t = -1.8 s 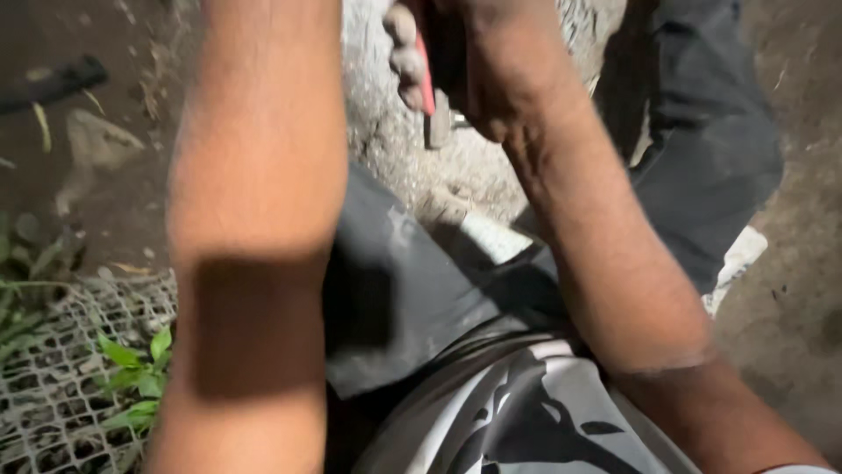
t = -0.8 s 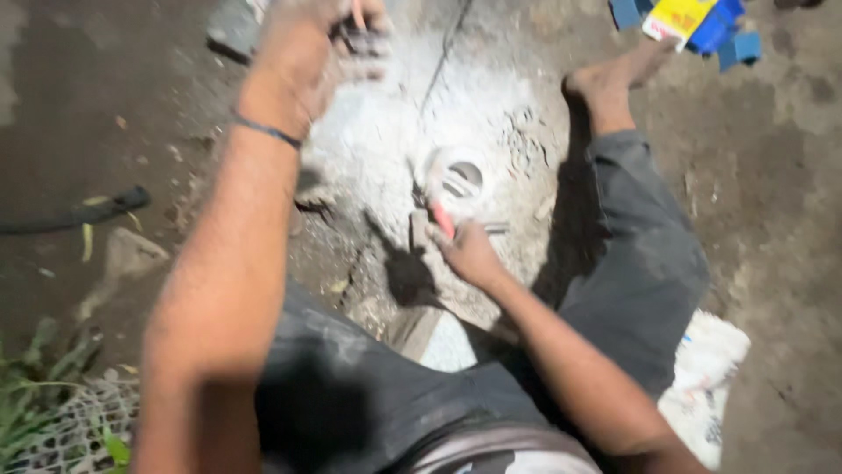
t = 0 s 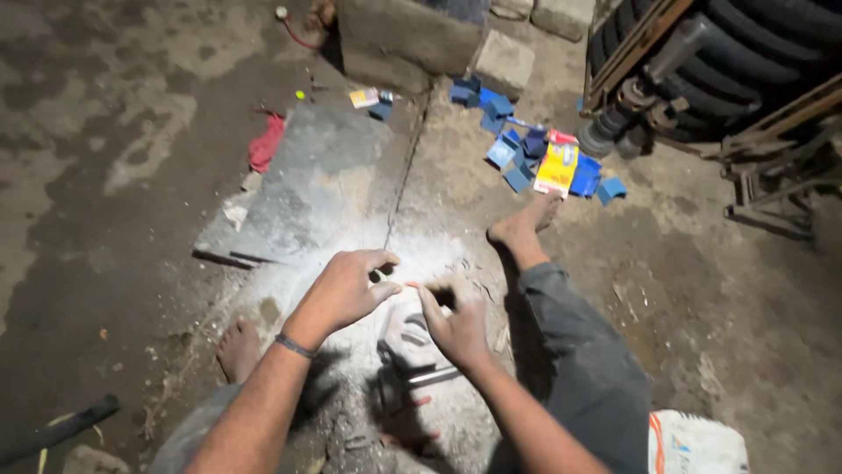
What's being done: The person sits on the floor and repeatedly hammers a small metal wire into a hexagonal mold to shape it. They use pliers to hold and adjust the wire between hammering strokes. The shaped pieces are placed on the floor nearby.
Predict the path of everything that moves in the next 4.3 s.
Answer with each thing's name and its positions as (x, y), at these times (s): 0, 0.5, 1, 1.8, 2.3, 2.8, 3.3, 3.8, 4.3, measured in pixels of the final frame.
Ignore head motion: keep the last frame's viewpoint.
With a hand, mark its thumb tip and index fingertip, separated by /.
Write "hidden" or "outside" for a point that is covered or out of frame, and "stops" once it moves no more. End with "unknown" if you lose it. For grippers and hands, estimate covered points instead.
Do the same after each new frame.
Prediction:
steel hammer with metal handle: (414, 382) (414, 382) (414, 382) (414, 382) (414, 382) (414, 382) (414, 382) (397, 362) (399, 370)
short copper-colored wire: hidden hidden hidden hidden hidden (467, 279) (391, 269) (363, 265) (367, 254)
left hand: (396, 284)/(393, 265) (367, 261)/(364, 250) (277, 328)/(275, 311) (338, 267)/(323, 229) (320, 253)/(309, 228) (331, 296)/(328, 266) (385, 273)/(384, 273) (352, 268)/(355, 266) (358, 256)/(359, 254)
right hand: (424, 294)/(432, 293) (439, 328)/(449, 318) (604, 396)/(597, 397) (638, 354)/(643, 359) (464, 299)/(470, 293) (464, 285)/(470, 277) (398, 276)/(403, 268) (441, 361)/(444, 357) (431, 382)/(439, 370)

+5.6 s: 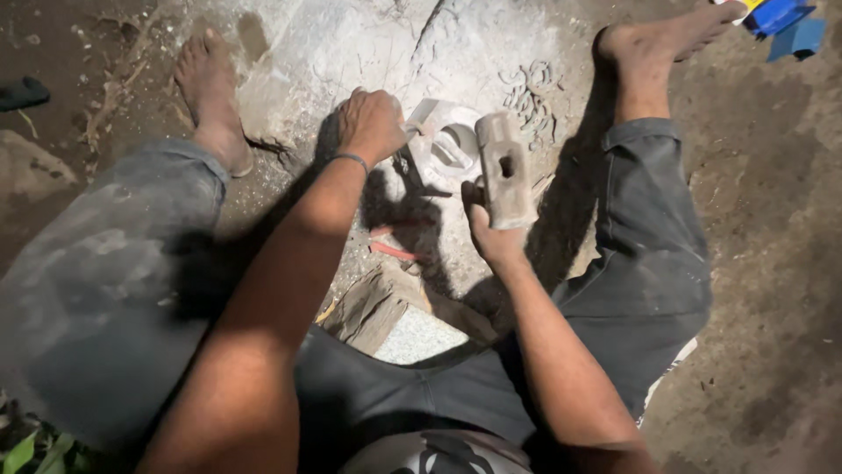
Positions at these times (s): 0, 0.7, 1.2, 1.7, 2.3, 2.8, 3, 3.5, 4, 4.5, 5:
steel hammer with metal handle: (504, 174) (446, 152) (478, 134) (451, 151) (445, 162) (452, 150) (506, 130) (536, 125) (475, 131) (499, 118) (487, 137)
left hand: (403, 126)/(396, 122) (396, 119)/(399, 117) (397, 119)/(400, 115) (399, 119)/(400, 117) (419, 167)/(414, 136) (402, 136)/(401, 128) (401, 133)/(407, 130) (400, 141)/(410, 135) (406, 141)/(411, 139) (400, 130)/(405, 124) (400, 123)/(413, 118)
right hand: (468, 192)/(475, 181) (437, 191)/(455, 213) (453, 183)/(463, 210) (436, 194)/(447, 218) (432, 206)/(436, 226) (433, 192)/(444, 214) (468, 181)/(473, 190) (475, 176)/(481, 193) (459, 182)/(468, 204) (468, 171)/(475, 198) (459, 189)/(471, 219)

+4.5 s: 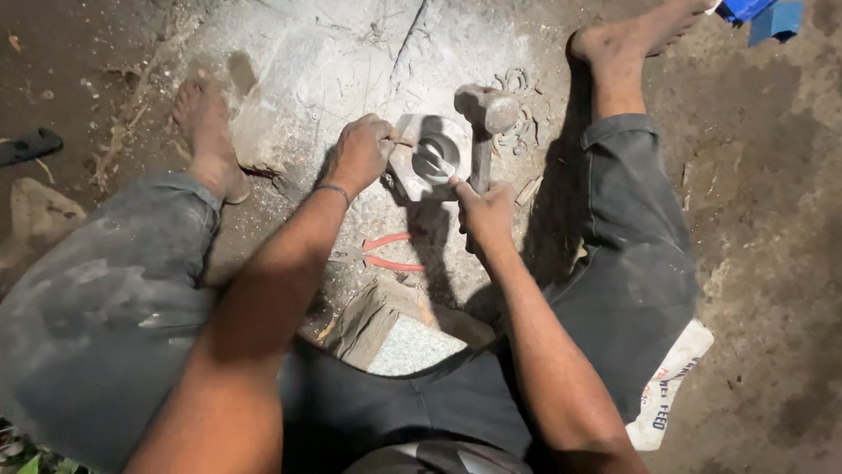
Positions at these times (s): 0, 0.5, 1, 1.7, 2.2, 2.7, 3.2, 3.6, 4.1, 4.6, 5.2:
steel hammer with metal handle: (484, 126) (470, 145) (462, 135) (496, 160) (471, 154) (453, 160) (457, 125) (498, 122) (524, 111) (474, 141) (476, 131)
short copper-colored wire: (404, 142) (406, 132) (411, 149) (410, 146) (405, 146) (408, 145) (432, 155) (454, 162) (408, 139) (406, 135) (403, 134)
left hand: (390, 143)/(393, 137) (389, 136)/(401, 131) (388, 138)/(398, 132) (395, 144)/(394, 137) (388, 142)/(391, 137) (385, 139)/(398, 137) (432, 159)/(438, 153) (442, 176)/(453, 162) (397, 134)/(402, 131) (396, 135)/(397, 131) (388, 132)/(399, 128)
right hand: (457, 179)/(465, 205) (448, 197)/(461, 226) (446, 196)/(462, 221) (445, 197)/(460, 211) (444, 196)/(458, 223) (439, 202)/(452, 212) (439, 173)/(450, 173) (455, 165)/(455, 170) (476, 167)/(491, 193) (450, 192)/(463, 218) (452, 186)/(468, 213)

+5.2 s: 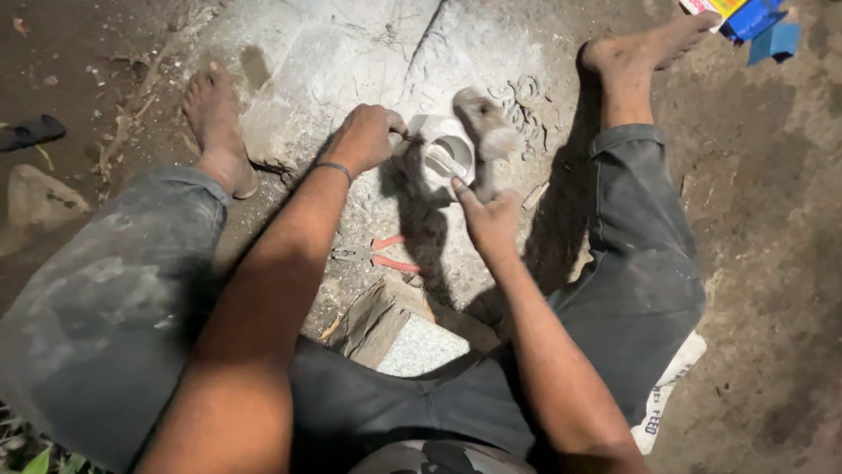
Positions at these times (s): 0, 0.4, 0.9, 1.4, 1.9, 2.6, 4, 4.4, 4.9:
steel hammer with metal handle: (484, 137) (436, 169) (411, 240) stops
short copper-colored wire: (410, 138) (410, 130) (449, 119) (493, 164) hidden hidden hidden hidden hidden
left hand: (396, 135)/(407, 132) (394, 129)/(404, 125) (436, 119)/(441, 110) (390, 103)/(384, 60) (366, 131)/(363, 102) (386, 160)/(390, 122) outside outside (360, 116)/(355, 75)
right hand: (458, 191)/(473, 218) (434, 215)/(456, 232) (447, 187)/(450, 181) (484, 178)/(491, 160) (430, 206)/(439, 195) (592, 86)/(638, 85) (464, 171)/(475, 166) (527, 145)/(534, 142) (516, 115)/(524, 107)

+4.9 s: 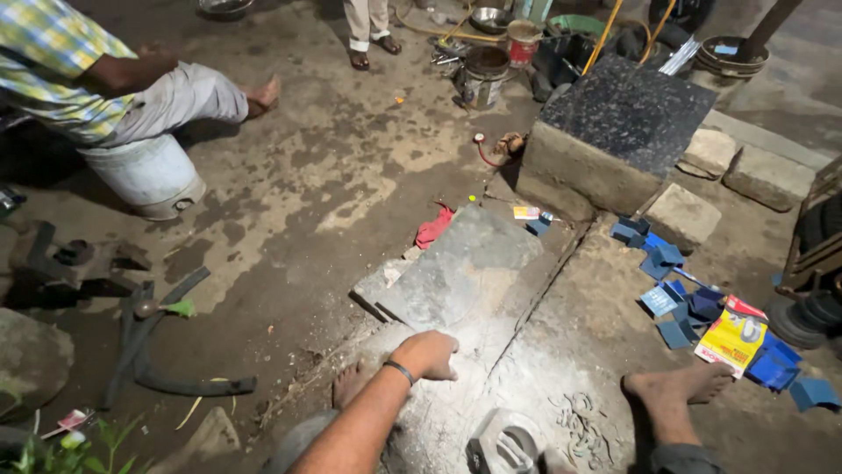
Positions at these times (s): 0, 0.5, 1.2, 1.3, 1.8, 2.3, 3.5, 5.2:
short copper-colored wire: hidden hidden (546, 416) (567, 428) hidden hidden (539, 373) hidden
left hand: (451, 372)/(449, 348) (450, 378)/(452, 354) (509, 424)/(511, 435) (523, 447)/(526, 459) (453, 300)/(439, 248) (469, 339)/(458, 301) (528, 372)/(537, 360) (490, 316)/(489, 318)
right hand: (566, 387)/(572, 382) (598, 401)/(602, 398) (554, 444)/(544, 438) (562, 434)/(553, 430) (670, 420)/(674, 424) (555, 384)/(560, 383) (545, 383)/(547, 377) outside

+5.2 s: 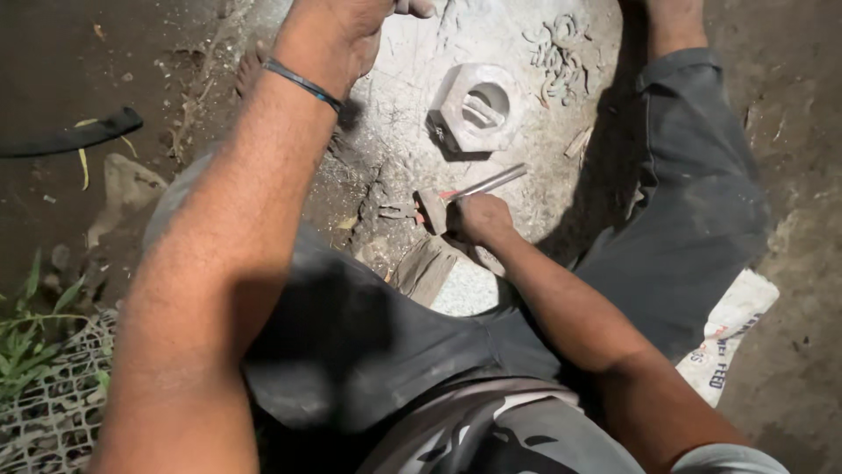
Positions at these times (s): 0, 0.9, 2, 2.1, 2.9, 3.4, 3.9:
red-handled pliers: (421, 209) (443, 241) (481, 89) (482, 89) (459, 98) (420, 139) (464, 236)
right hand: (459, 232)/(463, 225) (460, 252)/(474, 248) (470, 135)/(473, 118) (472, 135)/(478, 117) (449, 143)/(451, 163) (414, 179)/(427, 204) (466, 262)/(477, 259)

